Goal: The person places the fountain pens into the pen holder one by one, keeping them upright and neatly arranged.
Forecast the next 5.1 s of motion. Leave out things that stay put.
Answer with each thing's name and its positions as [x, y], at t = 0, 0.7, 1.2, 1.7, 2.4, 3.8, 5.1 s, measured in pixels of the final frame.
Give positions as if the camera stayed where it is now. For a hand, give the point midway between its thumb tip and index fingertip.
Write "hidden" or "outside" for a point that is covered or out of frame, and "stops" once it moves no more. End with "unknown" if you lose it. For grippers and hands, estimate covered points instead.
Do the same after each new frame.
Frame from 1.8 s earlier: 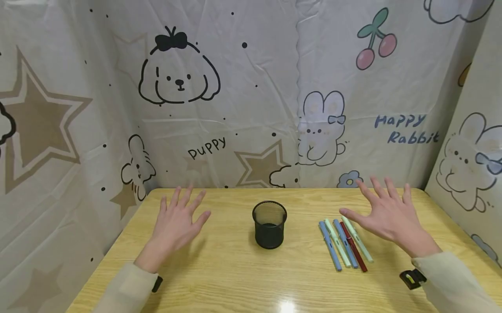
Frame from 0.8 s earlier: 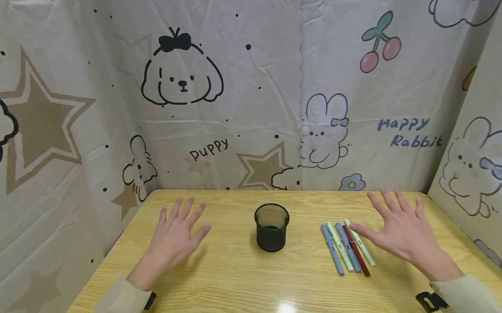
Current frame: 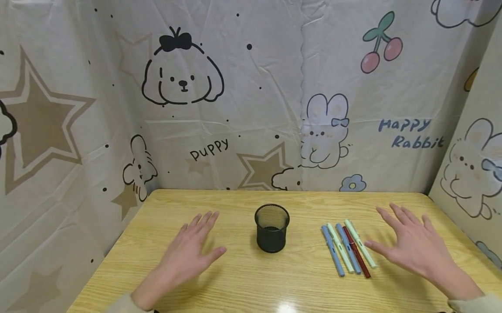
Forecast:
left hand: [222, 227] [247, 220] [262, 217] [268, 217] [269, 220] stops
right hand: [367, 223] [364, 231] [359, 237] [357, 242] [360, 244] [360, 240] [361, 239]

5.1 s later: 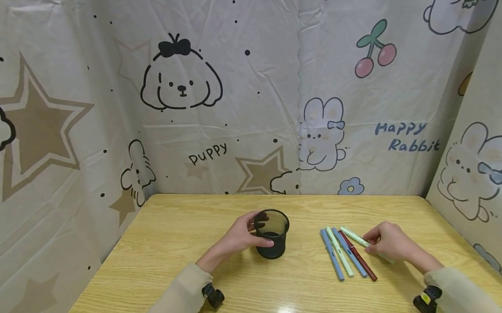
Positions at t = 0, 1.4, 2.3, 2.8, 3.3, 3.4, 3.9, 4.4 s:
light green fountain pen: [366, 245] [360, 230] [324, 214] [308, 206] [296, 200] [293, 199] [281, 199] [274, 205]
right hand: [360, 242] [352, 228] [319, 212] [302, 206] [291, 201] [289, 200] [278, 201] [271, 207]

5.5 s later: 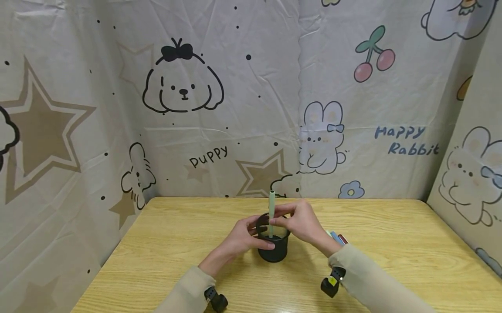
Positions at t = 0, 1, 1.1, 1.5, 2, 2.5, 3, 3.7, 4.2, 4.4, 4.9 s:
light green fountain pen: [271, 215] [270, 233] stops
dark red fountain pen: [344, 239] [344, 239] [344, 239] [344, 239] [344, 239] [344, 239] [369, 258] [373, 256] stops
right hand: [268, 215] [295, 211] [304, 213] [334, 225] [349, 240] [354, 250] [354, 254] [357, 254] stops

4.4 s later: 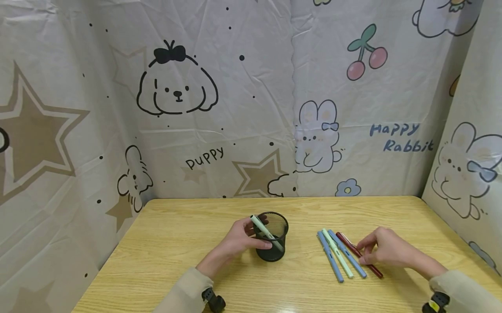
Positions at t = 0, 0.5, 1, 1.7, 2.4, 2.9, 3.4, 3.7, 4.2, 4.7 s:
dark red fountain pen: [358, 254] [361, 254] [361, 253] [361, 253] [361, 251] [361, 250] [359, 246] [356, 243] [348, 236] [336, 231]
right hand: [353, 254] [356, 253] [354, 252] [353, 253] [354, 251] [354, 249] [353, 245] [349, 243] [342, 236] [330, 229]

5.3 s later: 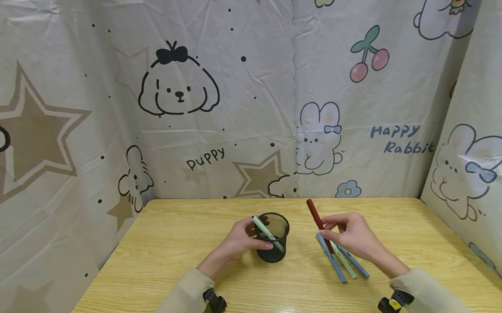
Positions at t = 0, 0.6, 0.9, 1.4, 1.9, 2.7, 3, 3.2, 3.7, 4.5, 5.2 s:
dark red fountain pen: [321, 226] [304, 213] [296, 207] [283, 203] [278, 209] [274, 216] [275, 230] stops
right hand: [316, 225] [301, 213] [292, 208] [280, 204] [275, 209] [271, 215] [276, 215] [286, 212] [322, 218] [344, 235] [346, 244]

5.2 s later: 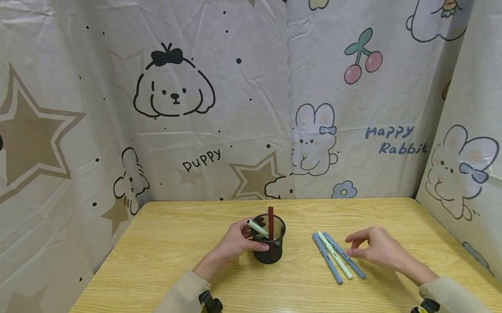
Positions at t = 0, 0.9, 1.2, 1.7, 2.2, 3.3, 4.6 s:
right hand: [342, 245] [339, 255] [341, 255] [343, 252] stops

